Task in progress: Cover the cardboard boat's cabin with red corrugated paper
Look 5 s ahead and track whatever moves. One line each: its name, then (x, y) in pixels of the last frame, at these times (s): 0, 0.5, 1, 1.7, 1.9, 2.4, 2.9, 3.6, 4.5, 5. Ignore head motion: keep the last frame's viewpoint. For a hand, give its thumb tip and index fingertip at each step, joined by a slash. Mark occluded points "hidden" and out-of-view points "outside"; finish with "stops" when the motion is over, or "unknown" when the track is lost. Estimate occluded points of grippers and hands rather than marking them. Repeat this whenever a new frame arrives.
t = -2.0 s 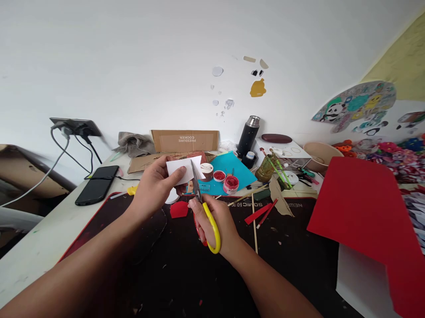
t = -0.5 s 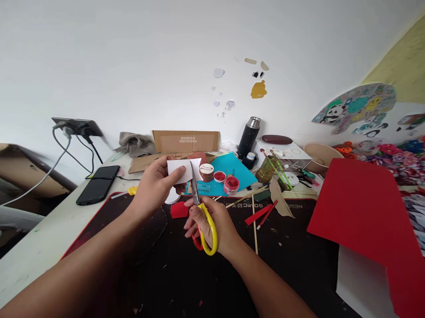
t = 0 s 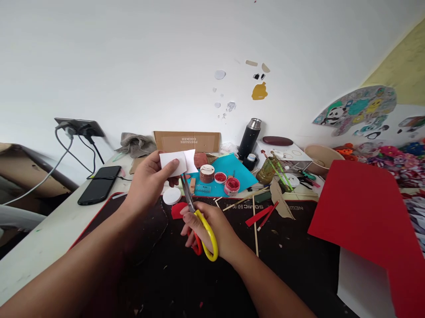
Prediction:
scissors with red and yellow handles: (193, 211) (210, 196) (219, 195) (198, 209) (200, 208) (202, 207) (204, 204) (205, 204) (203, 205) (202, 206)
red corrugated paper piece with white back: (175, 163) (180, 173) (195, 187) (172, 161) (178, 165) (182, 171) (183, 177) (184, 177) (181, 173) (179, 171)
left hand: (182, 159)/(175, 163) (187, 167)/(185, 169) (205, 187)/(200, 191) (180, 155)/(180, 159) (186, 160)/(185, 163) (191, 170)/(186, 174) (193, 175)/(187, 179) (194, 176)/(187, 180) unknown
right hand: (179, 212)/(181, 216) (197, 192)/(196, 199) (203, 190)/(208, 198) (189, 206)/(185, 212) (190, 204)/(186, 211) (191, 204)/(188, 212) (194, 202)/(188, 208) (193, 201)/(194, 213) (189, 203)/(196, 216) (189, 203)/(194, 215)

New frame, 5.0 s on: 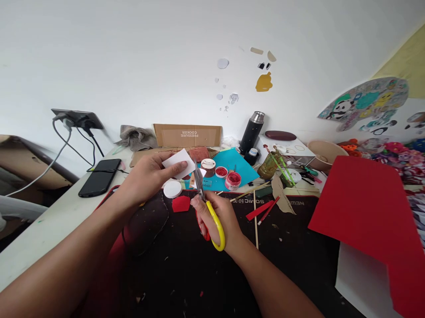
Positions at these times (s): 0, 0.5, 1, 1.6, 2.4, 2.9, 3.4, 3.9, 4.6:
scissors with red and yellow handles: (203, 200) (202, 201) (202, 202) (203, 203) (213, 195) (215, 194) (203, 201) stops
red corrugated paper piece with white back: (180, 164) (178, 164) (178, 165) (178, 165) (185, 179) (195, 188) (177, 163) (177, 163) (184, 170)
left hand: (192, 162)/(189, 165) (193, 161)/(189, 165) (193, 163)/(187, 167) (192, 165)/(189, 167) (196, 181)/(191, 182) (202, 188)/(197, 196) (184, 157)/(179, 167) (185, 159)/(180, 166) (195, 167)/(187, 175)
right hand: (190, 197)/(195, 209) (188, 198)/(194, 211) (187, 199)/(194, 212) (187, 201)/(196, 214) (200, 189)/(200, 202) (200, 191)/(206, 200) (195, 196)/(188, 201) (194, 201)/(188, 205) (192, 200)/(191, 208)

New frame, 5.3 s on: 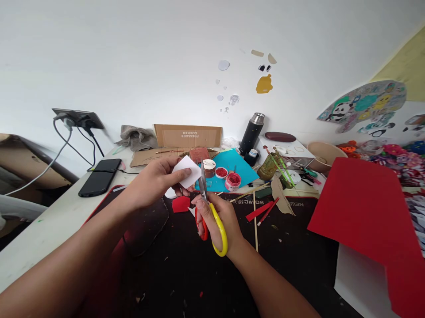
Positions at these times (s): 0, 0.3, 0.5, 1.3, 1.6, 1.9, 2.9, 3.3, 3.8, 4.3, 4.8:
scissors with red and yellow handles: (207, 201) (206, 201) (207, 202) (206, 202) (206, 202) (206, 202) (205, 203) (206, 202) (216, 195) (217, 195) (209, 200)
red corrugated paper piece with white back: (187, 171) (187, 171) (187, 172) (186, 171) (185, 172) (185, 172) (183, 172) (184, 171) (187, 185) (197, 193) (187, 171)
left hand: (194, 170)/(191, 176) (194, 170)/(191, 176) (195, 171)/(191, 177) (196, 171)/(192, 177) (196, 171)/(190, 177) (196, 172)/(190, 176) (200, 174)/(191, 176) (197, 170)/(191, 175) (198, 196)/(195, 191) (201, 198)/(193, 198) (198, 172)/(192, 181)
right hand: (196, 198)/(192, 206) (196, 199)/(193, 208) (196, 199)/(193, 207) (193, 199)/(196, 211) (191, 200)/(199, 215) (191, 200)/(199, 215) (190, 201)/(198, 215) (189, 200)/(199, 214) (203, 189)/(201, 200) (201, 191)/(206, 201) (198, 193)/(194, 205)

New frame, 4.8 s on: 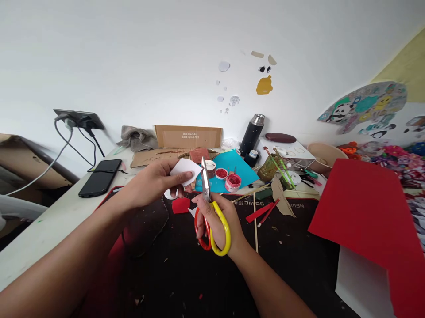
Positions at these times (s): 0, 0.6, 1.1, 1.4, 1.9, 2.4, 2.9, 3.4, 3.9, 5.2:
red corrugated paper piece with white back: (187, 171) (180, 164) (189, 174) (189, 175) (189, 176) (190, 176) (190, 177) (191, 176) (191, 176) (187, 176)
left hand: (197, 173)/(191, 182) (195, 166)/(189, 168) (205, 178)/(196, 180) (206, 178)/(196, 180) (207, 179)/(197, 181) (206, 179)/(197, 181) (206, 182)/(197, 180) (206, 182)/(198, 181) (206, 181)/(198, 180) (202, 181)/(196, 184)
right hand: (197, 194)/(193, 206) (197, 202)/(190, 203) (195, 200)/(194, 210) (193, 200)/(197, 215) (193, 201)/(194, 212) (194, 200)/(195, 213) (195, 200)/(195, 213) (196, 199)/(197, 214) (197, 198)/(198, 214) (192, 200)/(198, 217)

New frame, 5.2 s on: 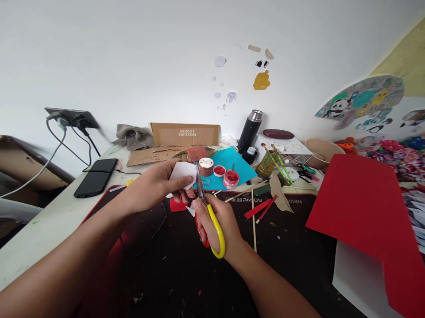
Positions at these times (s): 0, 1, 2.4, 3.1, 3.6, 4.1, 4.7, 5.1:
scissors with red and yellow handles: (205, 202) (205, 203) (192, 239) (189, 237) stops
red corrugated paper piece with white back: (184, 174) (184, 174) (162, 182) (153, 187) (154, 188) (157, 190) (159, 192) (161, 193)
white paper offcut: (191, 210) (191, 210) (191, 210) (194, 195) (198, 188) (198, 187) (250, 199) (262, 201)
left hand: (199, 178)/(193, 182) (199, 179)/(191, 183) (174, 185)/(172, 187) (166, 187)/(165, 194) (166, 186)/(163, 197) (169, 189)/(165, 199) (172, 191)/(166, 203) (175, 193)/(168, 203)
right hand: (189, 198)/(195, 215) (191, 198)/(196, 215) (195, 244)/(197, 237) (201, 197)/(204, 198) (201, 188)/(203, 184) (203, 188)/(203, 188) (256, 200)/(256, 203) (250, 199)/(249, 202)

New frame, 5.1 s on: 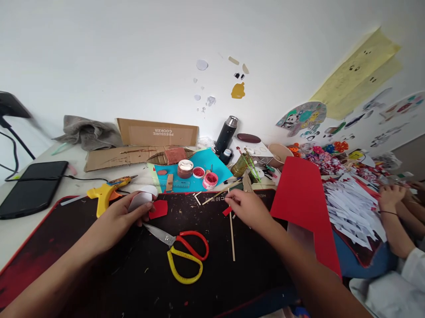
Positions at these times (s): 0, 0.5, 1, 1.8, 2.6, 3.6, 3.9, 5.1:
red corrugated paper piece with white back: (141, 202) (139, 202) (139, 202) (159, 195) (175, 200) (175, 194) (176, 195) (180, 189)
white paper offcut: (238, 199) (250, 200) stops
left hand: (158, 201)/(147, 212) (154, 201)/(146, 211) (155, 200)/(146, 210) (170, 195)/(169, 199) (164, 201)/(184, 180) (181, 197)/(170, 204) (182, 197)/(173, 203) (149, 185)/(143, 186)
right hand: (228, 198)/(227, 200) (189, 193)/(189, 193) (189, 204)/(190, 205) (214, 200)/(213, 203) (175, 194)/(178, 201) (183, 188)/(184, 195) (188, 183)/(184, 190) (185, 186)/(188, 191)

